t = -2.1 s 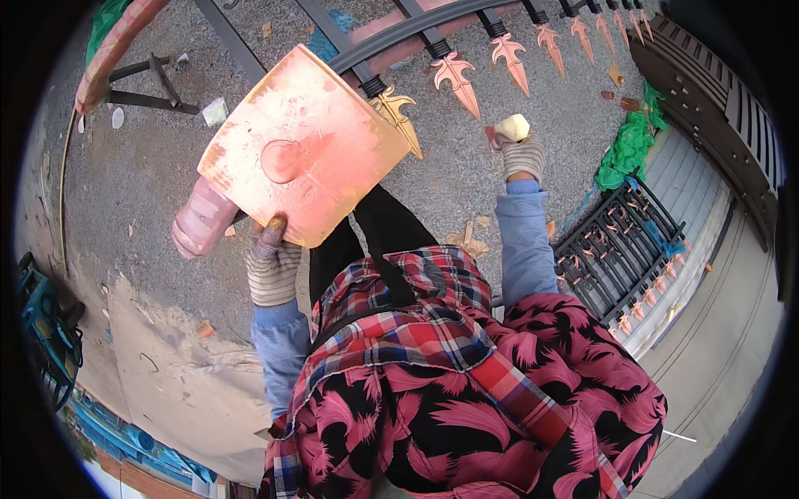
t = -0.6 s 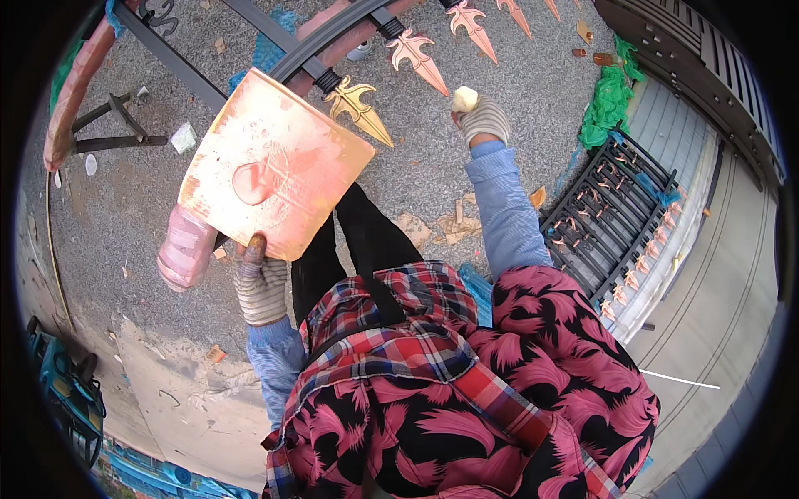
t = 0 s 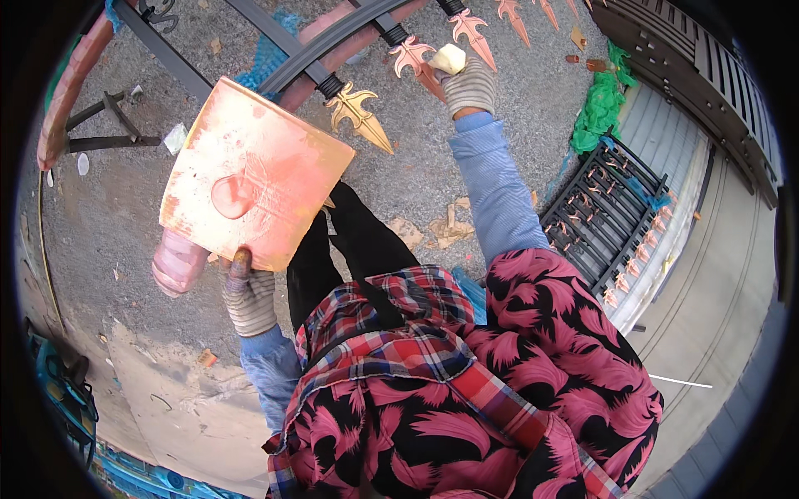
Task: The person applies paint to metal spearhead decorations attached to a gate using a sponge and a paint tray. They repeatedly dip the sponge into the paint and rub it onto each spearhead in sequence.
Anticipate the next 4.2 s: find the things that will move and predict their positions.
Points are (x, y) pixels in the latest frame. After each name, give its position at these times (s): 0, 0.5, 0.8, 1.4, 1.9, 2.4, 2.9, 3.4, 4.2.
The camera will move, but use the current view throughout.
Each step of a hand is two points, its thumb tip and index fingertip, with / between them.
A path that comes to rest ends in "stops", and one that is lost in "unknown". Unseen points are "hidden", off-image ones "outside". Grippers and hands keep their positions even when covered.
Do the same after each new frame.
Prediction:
square orange paint tray: (253, 175) (250, 176) (249, 178) (247, 181) (238, 195) (224, 215) (221, 218) (234, 213) (266, 190)
pale yellow sponge: (446, 61) (446, 36) (438, 26) (476, 112) (469, 122) (363, 81) (384, 73) (401, 121) (296, 208)
right hand: (432, 70)/(452, 60) (425, 46)/(444, 36) (421, 41)/(440, 30) (481, 91)/(479, 90) (446, 120)/(457, 114) (357, 95)/(371, 81) (360, 92)/(378, 79) (392, 133)/(408, 116) (301, 213)/(303, 184)

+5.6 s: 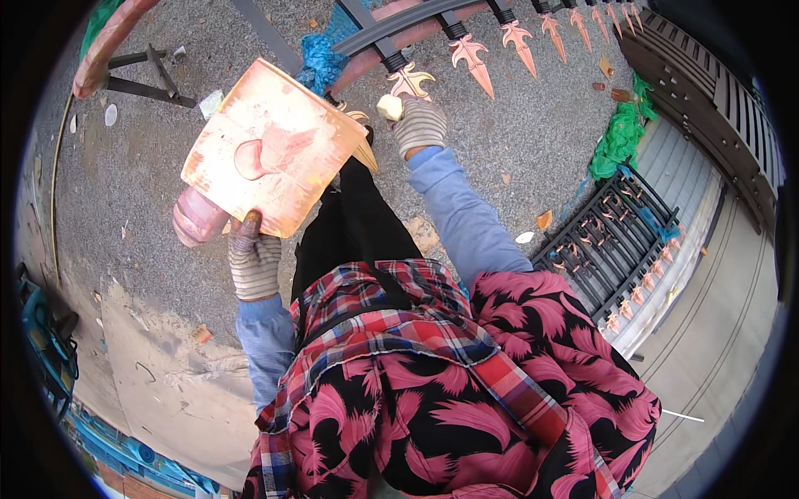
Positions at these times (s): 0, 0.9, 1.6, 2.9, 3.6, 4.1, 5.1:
square orange paint tray: (272, 148) (258, 162) hidden (255, 165) (255, 171) (255, 174) (248, 180)
pale yellow sponge: (391, 107) (430, 62) (418, 68) (454, 87) (444, 104) (421, 87) (419, 83)
left hand: (254, 216)/(247, 187) (248, 229)/(241, 203) unknown
right hand: (396, 116)/(406, 104) (415, 71)/(434, 61) (413, 75)/(431, 68) (430, 85)/(442, 80) (428, 108)/(447, 101) (415, 105)/(437, 93) (414, 102)/(430, 89)

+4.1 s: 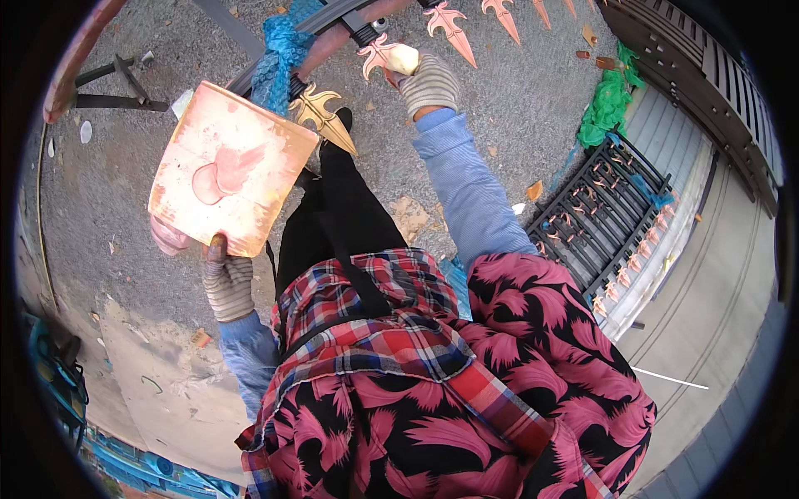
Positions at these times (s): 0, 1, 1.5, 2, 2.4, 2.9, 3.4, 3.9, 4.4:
square orange paint tray: (231, 170) (224, 177) (220, 180) (224, 185) (223, 199) (212, 200) (192, 205) stops
pale yellow sponge: (401, 60) (399, 56) (409, 84) (423, 88) (411, 87) (376, 81) (351, 79) (361, 68) (323, 90)
left hand: (217, 243)/(212, 215) (213, 251)/(207, 224) (214, 253)/(208, 226) (218, 258)/(210, 230) (228, 270)/(217, 244) (216, 271)/(204, 242) (182, 270)/(179, 238) (174, 274)/(173, 238) (175, 274)/(173, 239)
right hand: (396, 79)/(418, 65) (395, 77)/(411, 62) (401, 90)/(416, 80) (402, 87)/(415, 82) (393, 99)/(408, 85) (356, 93)/(371, 76) (334, 91)/(351, 75) (335, 80)/(354, 69) (312, 110)/(326, 93)

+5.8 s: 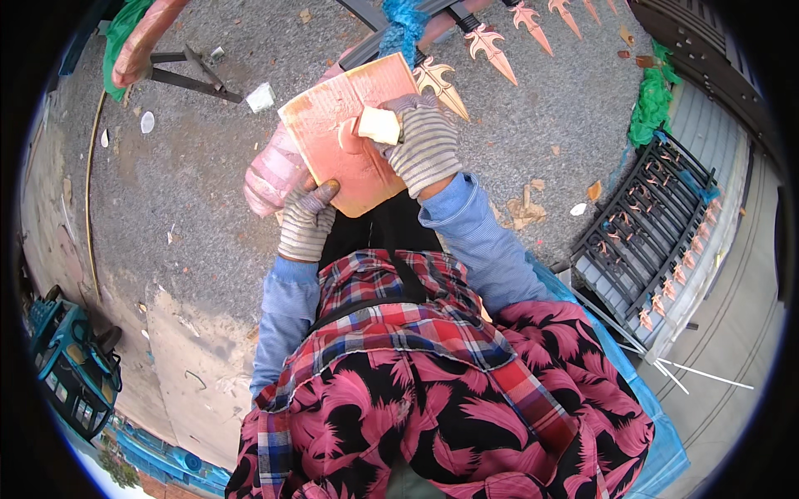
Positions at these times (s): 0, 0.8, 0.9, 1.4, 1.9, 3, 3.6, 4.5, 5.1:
square orange paint tray: (353, 133) (337, 123) (332, 125) (325, 126) (320, 129) (310, 134) (312, 134) (308, 137) (312, 131)
pale yellow sponge: (378, 125) (451, 92) (471, 115) (460, 102) (452, 97) (457, 56) (450, 54) (446, 63) (461, 86)
left hand: (331, 186)/(332, 162) (308, 180)/(302, 157) (306, 181)/(299, 159) (302, 183)/(282, 155) (295, 188)/(282, 161) (290, 188)/(284, 166) stops
right hand: (379, 134)/(390, 110) (449, 107)/(465, 96) (463, 124)/(479, 113) (452, 107)/(463, 95) (438, 106)/(450, 94) (447, 67)/(461, 57) (439, 66)/(454, 56) (449, 73)/(464, 64) (460, 98)/(472, 89)

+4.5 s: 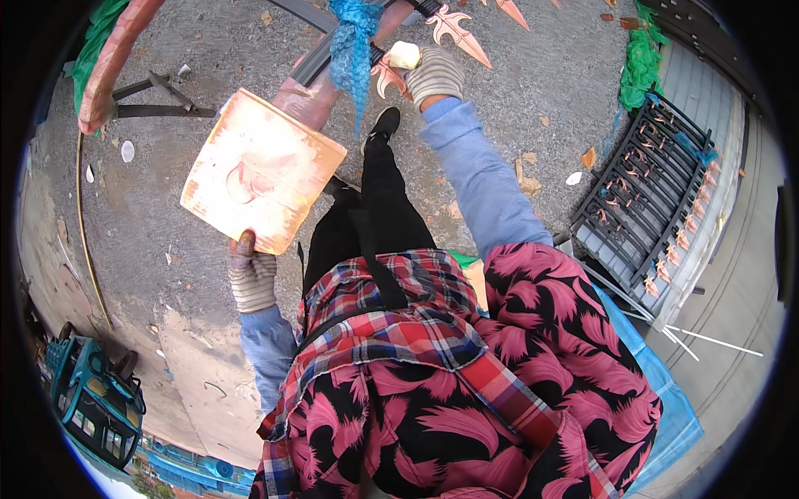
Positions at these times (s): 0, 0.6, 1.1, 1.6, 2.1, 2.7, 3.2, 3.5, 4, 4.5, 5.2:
pale yellow sponge: (402, 56) (422, 79) (447, 90) (396, 53) (414, 47) (439, 107) (441, 93) (420, 82) (402, 51) (453, 107) (555, 232)
right hand: (407, 67)/(422, 53) (422, 93)/(435, 80) (429, 96)/(447, 88) (402, 74)/(419, 63) (391, 59)/(405, 53) (435, 113)/(451, 105) (427, 104)/(445, 99) (411, 87)/(427, 83) (398, 69)/(415, 63) (446, 110)/(452, 108) (542, 223)/(550, 227)

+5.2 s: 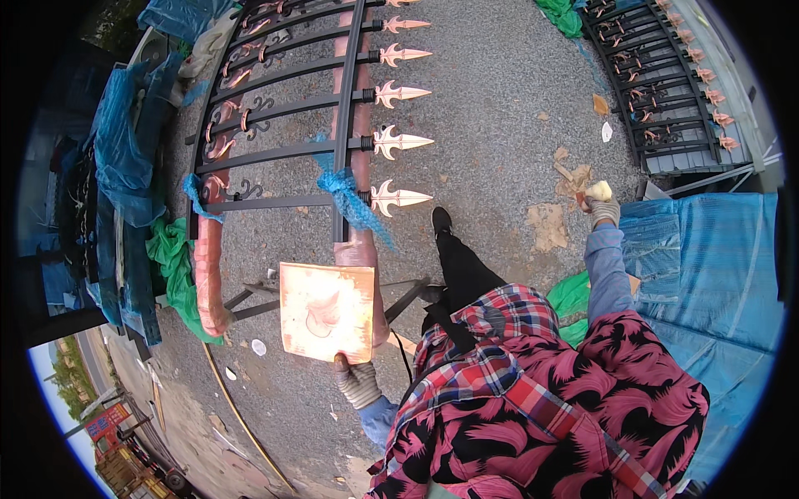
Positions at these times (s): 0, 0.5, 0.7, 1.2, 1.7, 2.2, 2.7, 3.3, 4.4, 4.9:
square orange paint tray: (327, 312) (314, 300) (315, 308) (356, 333) (345, 322) (337, 315) (341, 321) (342, 328) stops
pale yellow sponge: (597, 193) (589, 160) (555, 119) (498, 101) (482, 112) (416, 168) (373, 196) (386, 189) (375, 195) (432, 183)
left hand: (338, 360)/(334, 342) (330, 352)/(326, 334) (345, 350)/(337, 334) (399, 370)/(383, 360) (381, 364)/(369, 351) (359, 364)/(352, 349) (360, 367)/(353, 353) (362, 373)/(357, 360) stops
right hand: (580, 197)/(591, 194) (573, 159)/(582, 159) (547, 126)/(554, 125) (492, 113)/(497, 104) (477, 126)/(480, 115) (412, 185)/(415, 168) (382, 205)/(380, 188) (387, 204)/(392, 186) (382, 209)/(384, 193) (431, 192)/(432, 178)

